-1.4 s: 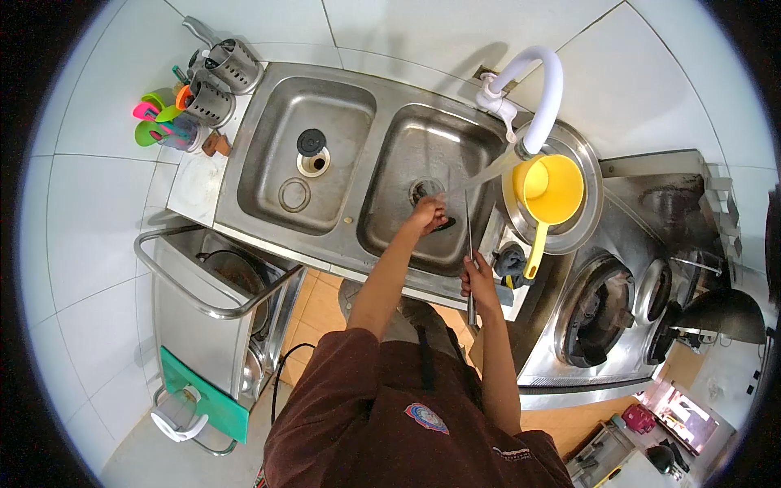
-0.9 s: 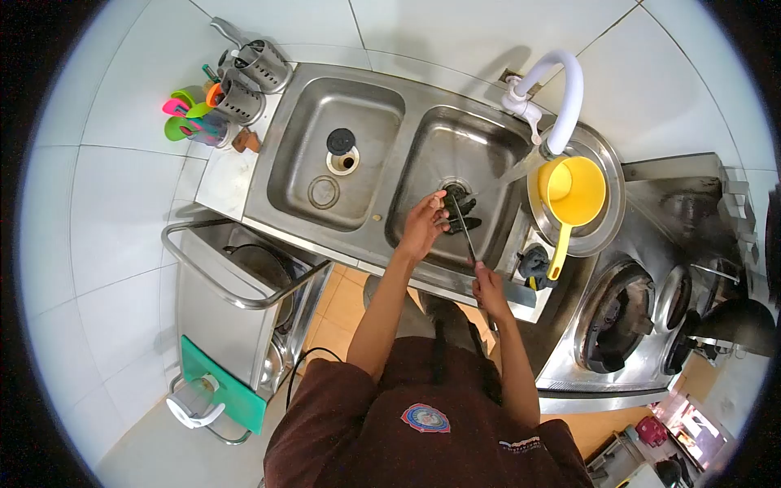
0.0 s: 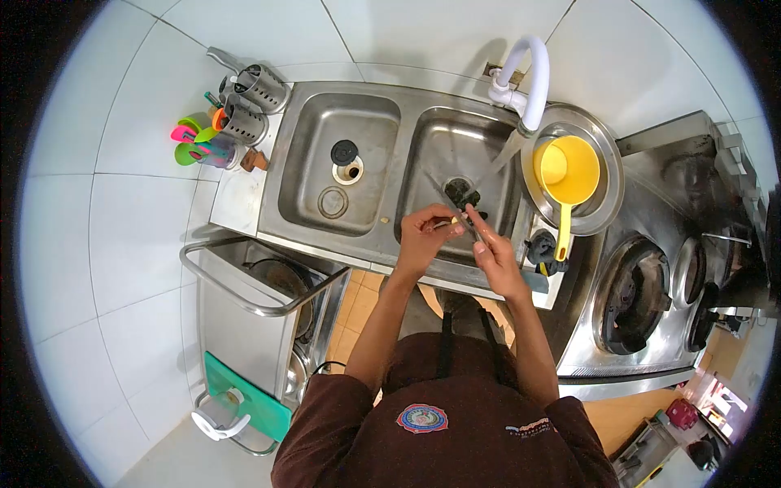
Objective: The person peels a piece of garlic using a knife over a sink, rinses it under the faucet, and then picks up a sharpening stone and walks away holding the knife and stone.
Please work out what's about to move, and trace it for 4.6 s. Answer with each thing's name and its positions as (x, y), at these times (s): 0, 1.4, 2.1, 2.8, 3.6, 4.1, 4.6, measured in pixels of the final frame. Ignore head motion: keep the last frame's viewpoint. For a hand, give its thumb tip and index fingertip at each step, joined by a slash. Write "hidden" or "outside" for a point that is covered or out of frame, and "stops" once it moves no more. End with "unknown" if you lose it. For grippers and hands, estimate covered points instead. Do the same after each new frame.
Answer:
steel chef's knife: (461, 216) (471, 203) (467, 205) (476, 194) (479, 237) (472, 245) (470, 246)
left hand: (460, 228)/(457, 215) (463, 231)/(461, 220) (465, 227)/(465, 219) (461, 219)/(455, 205) (453, 211)/(452, 200) (373, 220)/(372, 211) (389, 214)/(386, 212)
right hand: (474, 245)/(472, 208) (484, 236)/(473, 213) (482, 233)/(473, 211) (485, 204)/(494, 180) (472, 242)/(479, 229) (477, 259)/(481, 244) (477, 263)/(482, 246)

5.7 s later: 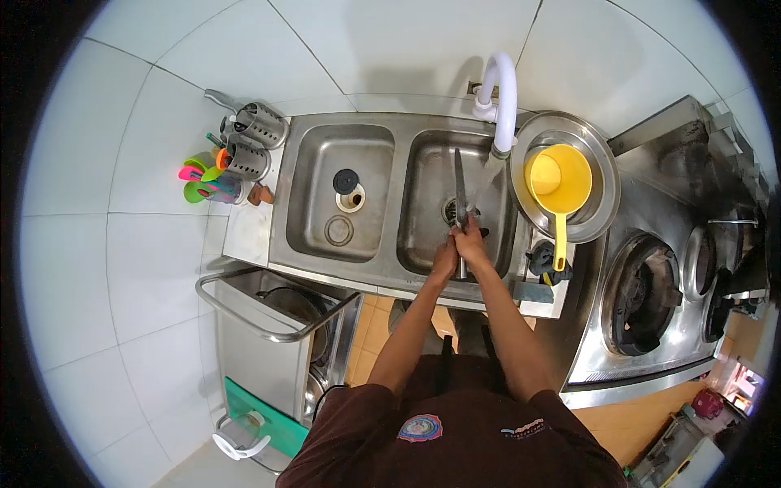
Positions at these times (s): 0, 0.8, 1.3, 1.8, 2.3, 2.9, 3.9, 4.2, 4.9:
steel chef's knife: (461, 210) (424, 246) (420, 243) (414, 261) (413, 262) (416, 279) (430, 387) (428, 370) (378, 273)
dark oblong sharpening stone: (483, 232) (483, 232) (483, 232) (471, 245) (517, 223) (540, 261) (538, 451) (572, 411) (531, 107)
left hand: (451, 231)/(460, 248) (431, 260)/(434, 281) (423, 262)/(425, 283) (430, 298)/(425, 302) (431, 293)/(427, 300) (437, 318)/(431, 328) (440, 408)/(432, 415) (446, 392)/(439, 397) (388, 312)/(386, 318)
right hand: (453, 227)/(470, 212) (501, 135)/(489, 132) (498, 148)/(494, 143) (467, 244)/(463, 237) (485, 215)/(496, 206) (519, 233)/(502, 221) (552, 408)/(529, 411) (579, 356)/(564, 339) (521, 95)/(518, 99)

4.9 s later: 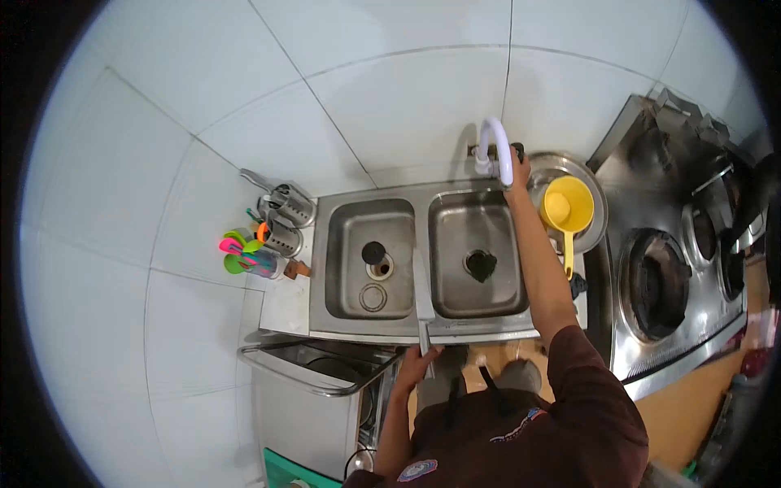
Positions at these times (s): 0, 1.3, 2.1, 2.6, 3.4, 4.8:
steel chef's knife: (423, 314) (433, 282) (427, 283) (410, 296) (473, 345) (618, 457)
dark oblong sharpening stone: (517, 152) (493, 252) (512, 203) (508, 146) (567, 295) (648, 477)
left hand: (438, 345)/(436, 353) (441, 316)/(438, 323) (438, 315)/(436, 322) (425, 329)/(425, 333) (484, 363)/(480, 369) (604, 482)/(596, 485)
right hand: (508, 146)/(507, 150) (496, 234)/(487, 237) (516, 175)/(506, 184) (506, 135)/(499, 142) (533, 288)/(542, 271) (637, 459)/(632, 461)

